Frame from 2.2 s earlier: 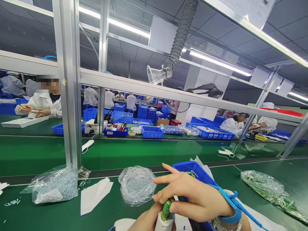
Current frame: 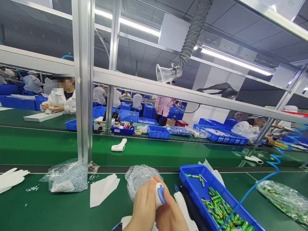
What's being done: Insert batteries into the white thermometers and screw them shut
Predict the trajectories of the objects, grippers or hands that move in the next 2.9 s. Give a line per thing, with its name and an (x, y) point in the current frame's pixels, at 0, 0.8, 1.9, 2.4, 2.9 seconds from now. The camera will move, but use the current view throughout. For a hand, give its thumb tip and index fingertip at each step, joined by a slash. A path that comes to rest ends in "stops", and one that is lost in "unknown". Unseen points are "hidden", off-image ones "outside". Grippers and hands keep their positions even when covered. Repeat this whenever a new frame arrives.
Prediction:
white thermometer: (159, 196) (155, 178) (171, 154) stops
white thermometer: (184, 210) (184, 210) (184, 210) (184, 210) (164, 204)
white thermometer: (119, 146) (119, 146) (152, 151) (154, 230) (153, 228)
white thermometer: (127, 223) (127, 223) (127, 223) (127, 230) (130, 215)
right hand: (168, 185)/(153, 177) (157, 160)/(157, 165) (152, 159)/(149, 153) outside/(159, 229) outside

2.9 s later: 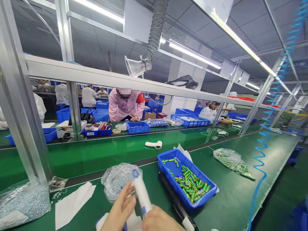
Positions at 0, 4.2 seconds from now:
right hand: outside/(142, 224) (130, 178)/(124, 179)

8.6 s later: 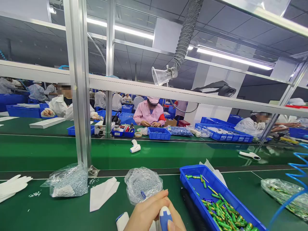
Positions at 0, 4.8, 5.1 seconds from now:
white thermometer: (135, 147) hidden outside
black electric screwdriver: hidden (199, 224) outside

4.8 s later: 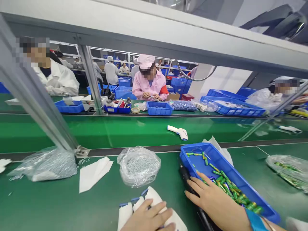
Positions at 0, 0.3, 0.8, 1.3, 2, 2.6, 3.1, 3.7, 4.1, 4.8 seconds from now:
white thermometer: hidden (165, 219) (165, 210) stops
black electric screwdriver: (196, 202) (198, 209) (194, 214) (227, 166) (212, 152) (193, 158) (189, 158) (216, 189) (164, 206) (147, 198)
small screw: hidden hidden hidden hidden hidden (141, 165) (141, 165) (134, 185) hidden hidden
right hand: (197, 199)/(185, 193) (200, 209)/(190, 208) (193, 209)/(179, 195) (284, 186)/(252, 147) (247, 165)/(217, 135) (204, 165)/(184, 143) (199, 165)/(181, 142) unknown

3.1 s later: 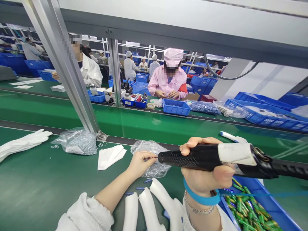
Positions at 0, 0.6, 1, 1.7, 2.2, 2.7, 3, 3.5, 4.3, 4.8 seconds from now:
black electric screwdriver: (217, 159) (257, 198) (183, 200) (163, 188) (160, 186) (157, 189) (162, 187) (187, 182) (216, 182) outside
small screw: (152, 158) (153, 172) hidden hidden hidden hidden hidden hidden hidden hidden
small screw: hidden hidden hidden hidden hidden hidden hidden hidden (149, 160) (156, 170)
left hand: (155, 157)/(158, 158) (167, 206)/(173, 191) outside outside outside outside outside (146, 160)/(147, 165) (150, 158)/(150, 164) (157, 164)/(157, 168)

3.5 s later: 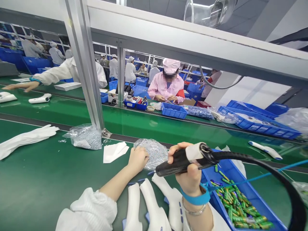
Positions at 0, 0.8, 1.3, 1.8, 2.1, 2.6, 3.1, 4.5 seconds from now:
black electric screwdriver: (185, 160) (206, 160) (237, 184) (238, 184) (237, 182) (235, 183) (233, 182) (161, 173)
small screw: hidden (150, 155) (158, 162) (158, 161) (159, 161) (158, 161) (159, 162) hidden
left hand: (147, 156)/(148, 161) (152, 154)/(151, 159) (159, 157)/(158, 161) (159, 158)/(158, 162) (160, 159)/(159, 164) (161, 158)/(157, 165) (160, 157)/(158, 165) outside/(179, 220)
right hand: (191, 166)/(180, 148) (221, 165)/(203, 147) (283, 215)/(228, 161) (290, 220)/(232, 162) (290, 220)/(231, 161) (291, 224)/(229, 162) (289, 222)/(229, 161) (165, 178)/(158, 157)

